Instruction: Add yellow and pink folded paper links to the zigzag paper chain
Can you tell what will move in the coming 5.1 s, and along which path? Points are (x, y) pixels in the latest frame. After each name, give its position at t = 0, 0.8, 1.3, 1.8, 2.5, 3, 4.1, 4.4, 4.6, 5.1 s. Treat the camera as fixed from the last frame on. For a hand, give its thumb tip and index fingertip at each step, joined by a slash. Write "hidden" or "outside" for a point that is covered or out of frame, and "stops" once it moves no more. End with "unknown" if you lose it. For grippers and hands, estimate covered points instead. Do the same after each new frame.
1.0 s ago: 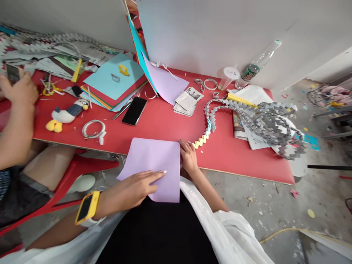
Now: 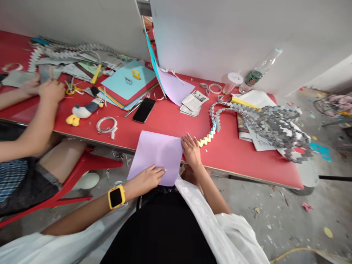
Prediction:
lilac paper sheet: (157, 155) (158, 162) (158, 160) (159, 158) (165, 150) (158, 115) (157, 136) (157, 137) (158, 140) (161, 132)
zigzag paper chain: (213, 128) (213, 126) (213, 125) (212, 125) (218, 125) (224, 120) (215, 130) stops
left hand: (158, 181)/(160, 180) (172, 145)/(174, 131) (149, 135)/(151, 123) (178, 145)/(180, 137) (186, 138)/(185, 135) (190, 133)/(193, 130) (173, 162)/(179, 157) (168, 138)/(169, 129) (166, 129)/(165, 115) (173, 116)/(167, 114)
right hand: (184, 145)/(179, 140) (184, 152)/(180, 139) (182, 150)/(180, 139) (180, 149)/(179, 139) (188, 138)/(189, 136) (198, 135)/(193, 132) (179, 160)/(176, 152) (178, 159)/(176, 152) (178, 160)/(176, 153) (181, 154)/(176, 151)

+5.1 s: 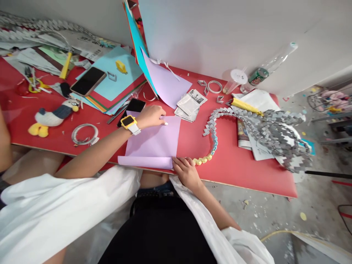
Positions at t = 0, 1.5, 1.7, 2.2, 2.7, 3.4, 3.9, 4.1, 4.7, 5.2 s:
lilac paper sheet: (153, 144) (157, 131) (157, 130) (157, 127) (158, 127) (162, 132) (163, 133) (164, 134) (165, 136) (168, 137)
zigzag paper chain: (215, 141) (215, 138) (214, 137) (215, 135) (215, 133) (218, 134) (218, 134) (217, 136) (215, 138) (216, 139)
left hand: (167, 124)/(159, 121) (164, 156)/(168, 152) (165, 151)/(169, 148) (167, 146)/(166, 142) (158, 141)/(157, 141) (162, 153)/(173, 152) (165, 155)/(178, 154) (167, 157)/(178, 154) (170, 159)/(179, 154) (172, 160)/(183, 157)
right hand: (176, 168)/(171, 164) (172, 159)/(169, 153) (174, 154)/(171, 151) (174, 145)/(174, 145) (172, 151)/(171, 144) (186, 146)/(181, 134) (188, 158)/(187, 150) (190, 160)/(185, 154) (185, 164)/(181, 156) (186, 164)/(185, 153)

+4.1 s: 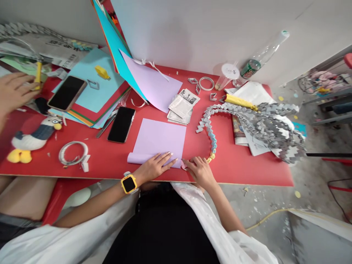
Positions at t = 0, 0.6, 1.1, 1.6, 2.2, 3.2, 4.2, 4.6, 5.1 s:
lilac paper sheet: (158, 142) (160, 144) (163, 145) (159, 143) (154, 147) (152, 145) (151, 146) (154, 146) (151, 151)
zigzag paper chain: (213, 139) (212, 142) (212, 143) (214, 141) (214, 141) (218, 144) stops
left hand: (164, 165)/(176, 161) (168, 167)/(177, 160) (170, 168)/(181, 163) (172, 167)/(181, 161) (175, 167)/(178, 155) (175, 167)/(172, 155) (167, 167)/(171, 155) (170, 169)/(173, 157) (170, 173)/(170, 169)
right hand: (188, 165)/(183, 160) (184, 170)/(179, 162) (185, 170)/(182, 159) (197, 153)/(181, 146) (230, 146)/(229, 138) (219, 135)/(216, 145) (182, 166)/(178, 161) (182, 168)/(178, 162) (180, 171)/(179, 167)

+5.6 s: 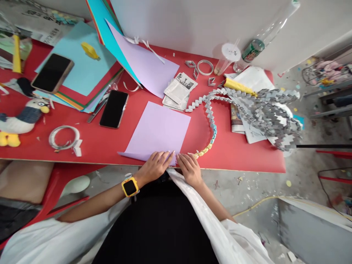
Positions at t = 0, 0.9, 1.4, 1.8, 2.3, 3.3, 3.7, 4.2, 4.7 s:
zigzag paper chain: (214, 133) (217, 139) (217, 138) (215, 139) (215, 138) (216, 139) (217, 138) stops
left hand: (166, 162)/(173, 154) (169, 162)/(178, 153) (164, 159)/(172, 149) (160, 151)/(173, 147) (146, 137)/(154, 132) (137, 135)/(140, 130) (163, 164)/(169, 153) (168, 164)/(174, 158) (170, 163)/(174, 155)
right hand: (181, 164)/(175, 157) (176, 168)/(174, 158) (176, 166)/(172, 160) (172, 169)/(168, 156) (174, 167)/(169, 156) (175, 167)/(169, 156) (171, 169)/(168, 157) (176, 165)/(173, 160) (176, 165)/(174, 159)

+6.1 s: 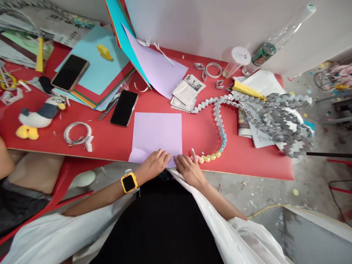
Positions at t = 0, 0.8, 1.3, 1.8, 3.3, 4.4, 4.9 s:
lilac paper sheet: (157, 137) (154, 136) (162, 133) (165, 133) (164, 129) stops
left hand: (166, 160)/(169, 157) (168, 165)/(175, 152) (169, 164)/(171, 149) (169, 165)/(178, 154) (161, 143)/(163, 133) (175, 163)/(180, 150) (159, 157)/(169, 151)
right hand: (179, 165)/(173, 158) (188, 161)/(180, 153) (181, 163)/(177, 155) (180, 166)/(180, 154) (187, 164)/(179, 156) (180, 162)/(175, 154) (181, 162)/(175, 153)

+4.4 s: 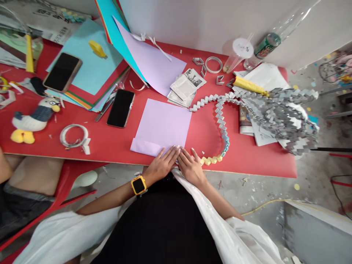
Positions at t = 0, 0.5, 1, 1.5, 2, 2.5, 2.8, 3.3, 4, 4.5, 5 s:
left hand: (174, 163)/(179, 150) (159, 157)/(168, 151) (155, 161)/(161, 150) (162, 168)/(165, 152) (153, 161)/(158, 151) (165, 161)/(172, 155) (171, 158)/(175, 155) (174, 145)/(176, 144) (171, 142)/(184, 143) (173, 142)/(185, 141) (179, 144)/(185, 130)
right hand: (180, 162)/(174, 154) (181, 162)/(175, 153) (180, 162)/(175, 152) (180, 162)/(175, 153) (180, 162)/(175, 153) (179, 161)/(175, 156) (180, 160)/(174, 154) (181, 146)/(178, 147) (190, 137)/(181, 134) (187, 152)/(186, 140) (185, 153)/(180, 145)

